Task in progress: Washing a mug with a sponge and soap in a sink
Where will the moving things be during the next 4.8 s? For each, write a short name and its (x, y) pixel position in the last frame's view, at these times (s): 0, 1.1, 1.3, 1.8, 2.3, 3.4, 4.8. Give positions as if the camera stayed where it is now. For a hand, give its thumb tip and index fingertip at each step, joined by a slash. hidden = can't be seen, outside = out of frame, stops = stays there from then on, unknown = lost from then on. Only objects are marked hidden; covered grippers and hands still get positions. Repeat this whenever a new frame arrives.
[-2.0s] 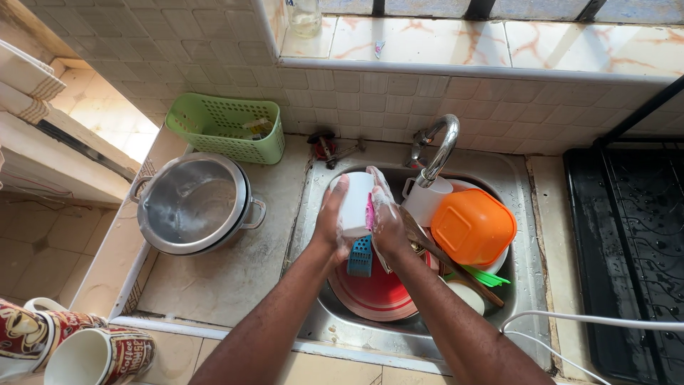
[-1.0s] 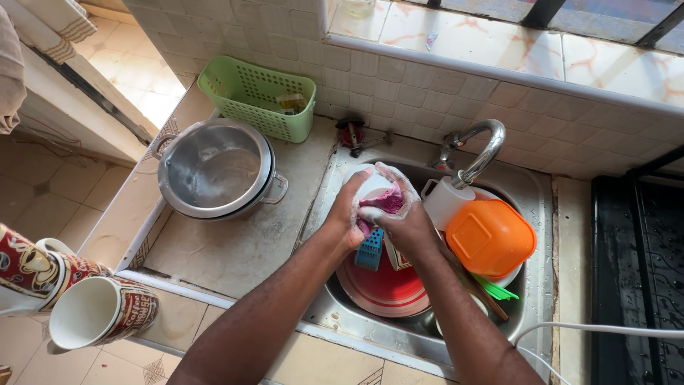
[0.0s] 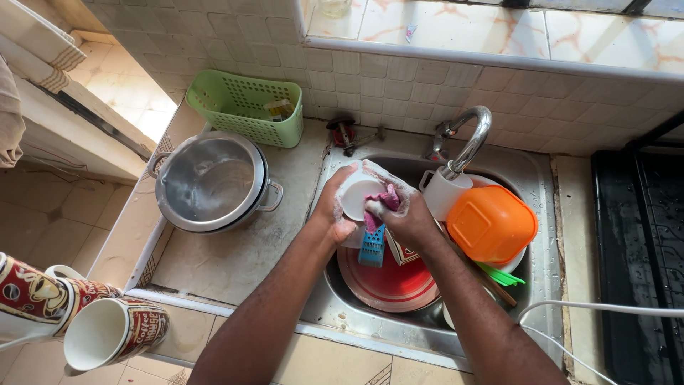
white plastic mug: (361, 195) (358, 180) (356, 181) (363, 189) (366, 190) (344, 172) (361, 182)
pink soapy sponge: (382, 204) (384, 193) (385, 194) (381, 204) (389, 191) (361, 165) (386, 186)
left hand: (356, 166)/(369, 174) (368, 165)/(341, 175) (369, 166)/(344, 176) (353, 162)/(368, 171) (375, 170)/(373, 184) (340, 152)/(333, 149) (365, 168)/(356, 154)
right hand: (368, 206)/(368, 196) (365, 191)/(371, 185) (369, 191)/(373, 182) (360, 198)/(366, 173) (378, 183)/(382, 189) (366, 187)/(367, 162) (373, 190)/(369, 176)

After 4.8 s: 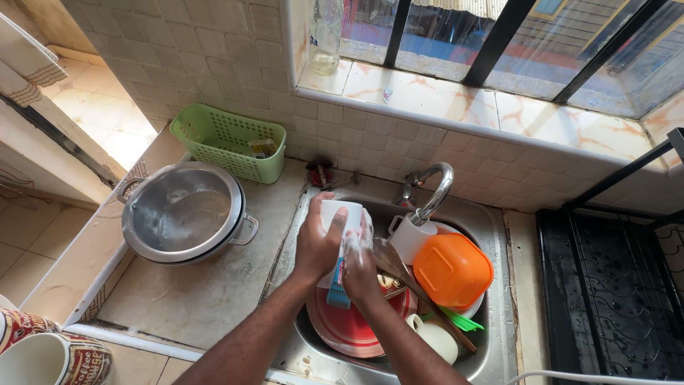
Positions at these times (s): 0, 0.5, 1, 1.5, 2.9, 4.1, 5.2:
white plastic mug: (341, 222) (362, 232) (359, 235) (362, 242) (361, 239) (341, 220) (334, 225)
pink soapy sponge: (362, 228) (389, 233) (381, 245) hidden hidden (374, 243) (368, 229)
left hand: (346, 210)/(337, 196) (356, 219)/(345, 198) (354, 214)/(364, 217) (368, 224)/(366, 207) (371, 226)/(364, 218) (327, 197)/(348, 202) (320, 192)/(338, 205)
right hand: (351, 231)/(347, 217) (363, 220)/(389, 226) (360, 241)/(370, 227) (363, 226)/(356, 226) (370, 229)/(363, 220) (387, 220)/(374, 232) (342, 234)/(355, 226)

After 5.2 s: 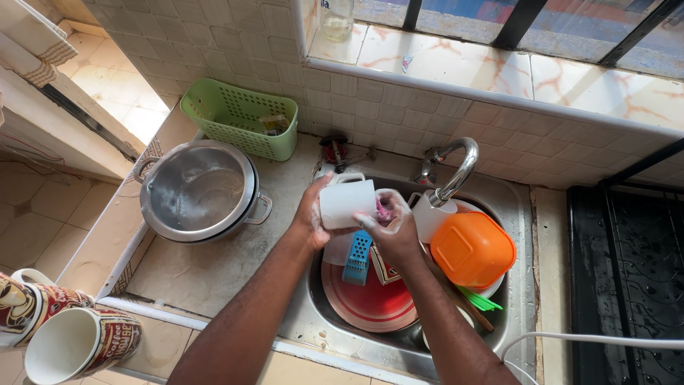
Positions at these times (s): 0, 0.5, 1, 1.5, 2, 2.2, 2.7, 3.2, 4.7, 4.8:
white plastic mug: (347, 204) (353, 214) (350, 215) (343, 215) (347, 209) (344, 216) (346, 215) (351, 212) (350, 222) (349, 223)
left hand: (333, 170)/(352, 183) (349, 185)/(346, 181) (338, 185)/(339, 184) (334, 185)/(340, 173) (340, 189)/(344, 183) (341, 196)/(343, 183) (331, 190)/(337, 182) (342, 188)/(342, 208) (354, 217)/(349, 211) (353, 218)/(345, 214)
right hand: (355, 215)/(369, 206) (344, 236)/(348, 241) (331, 247)/(342, 254) (353, 232)/(350, 202) (352, 243)/(361, 252) (353, 247)/(360, 227) (355, 227)/(351, 226) (351, 234)/(363, 243) (362, 233)/(361, 208) (367, 243)/(362, 214)

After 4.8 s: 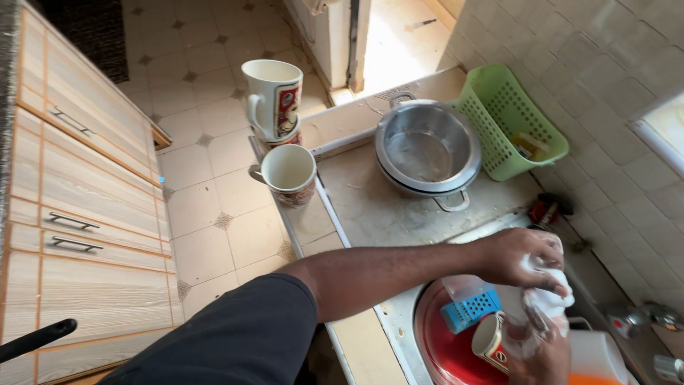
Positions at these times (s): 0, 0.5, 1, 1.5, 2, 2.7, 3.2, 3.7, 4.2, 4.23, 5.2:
white plastic mug: (546, 291) (538, 290) (534, 282) (546, 282) (553, 281) (530, 284) (564, 292) (513, 273) (521, 275) (522, 276) (533, 283)
left hand: (563, 294)/(544, 278) (570, 266)/(556, 272) (559, 240)/(552, 259) (572, 261)/(574, 254) (565, 245)/(561, 246) (550, 251)/(549, 258) (581, 262)/(589, 253) (551, 255)/(519, 253) (543, 250)/(551, 251) (545, 250)/(553, 250) (562, 254)/(569, 252)
right hand: (516, 314)/(534, 288) (492, 283)/(510, 292) (495, 293)/(508, 298) (501, 313)/(528, 292) (535, 286)/(526, 284) (489, 291)/(494, 301) (518, 276)/(516, 288) (475, 293)/(484, 300) (505, 275)/(504, 285) (513, 277)/(510, 281) (540, 286)/(533, 268)

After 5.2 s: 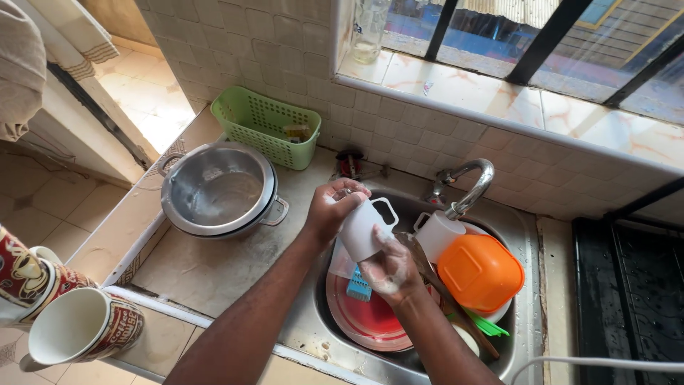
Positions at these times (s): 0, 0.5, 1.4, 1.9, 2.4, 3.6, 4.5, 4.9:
white plastic mug: (363, 228) (360, 226) (367, 222) (372, 226) (367, 229) (363, 221) (366, 214) (376, 210)
pink soapy sponge: hidden hidden hidden hidden hidden (407, 220) (378, 216) (400, 202)
left hand: (361, 195)/(365, 189) (360, 189)/(367, 202) (360, 194)/(361, 191) (367, 196)/(371, 194) (365, 199)/(364, 199) (353, 198)/(372, 189) (369, 183)/(371, 179) (390, 196)/(385, 186)
right hand: (366, 228)/(355, 218) (353, 262)/(362, 267) (367, 249)/(377, 252) (377, 221)/(373, 223) (356, 255)/(368, 264) (404, 213)/(409, 212) (374, 228)/(375, 202) (376, 230)/(374, 205)

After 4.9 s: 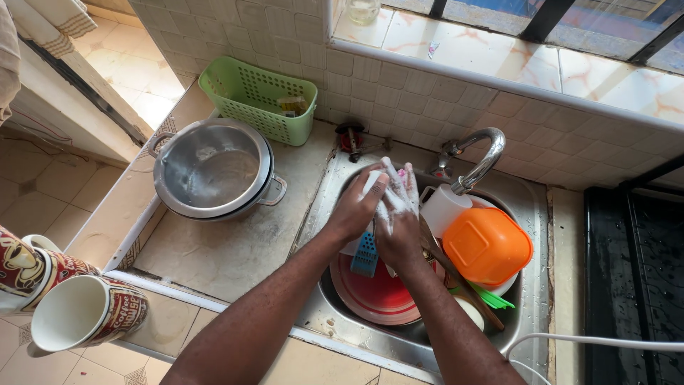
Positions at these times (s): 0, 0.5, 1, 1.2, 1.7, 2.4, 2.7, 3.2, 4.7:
white plastic mug: (375, 187) (370, 185) (381, 196) (371, 187) (387, 205) (378, 191) (380, 197) (380, 193) outside
pink soapy sponge: (401, 179) (378, 193) hidden hidden hidden hidden hidden hidden (363, 207)
left hand: (389, 173)/(385, 161) (362, 161)/(361, 158) (374, 169)/(378, 167) (368, 165)/(366, 163) (380, 167)/(398, 166) (380, 179)/(372, 163) (402, 184)/(381, 171) (396, 199)/(362, 170) (66, 332)/outside
right hand: (376, 209)/(374, 182) (352, 215)/(358, 187) (386, 198)/(401, 174) (362, 224)/(357, 230) (394, 207)/(419, 174) (381, 206)/(397, 188) (391, 212)/(407, 184) (402, 186)/(393, 177) (373, 203)/(369, 191)

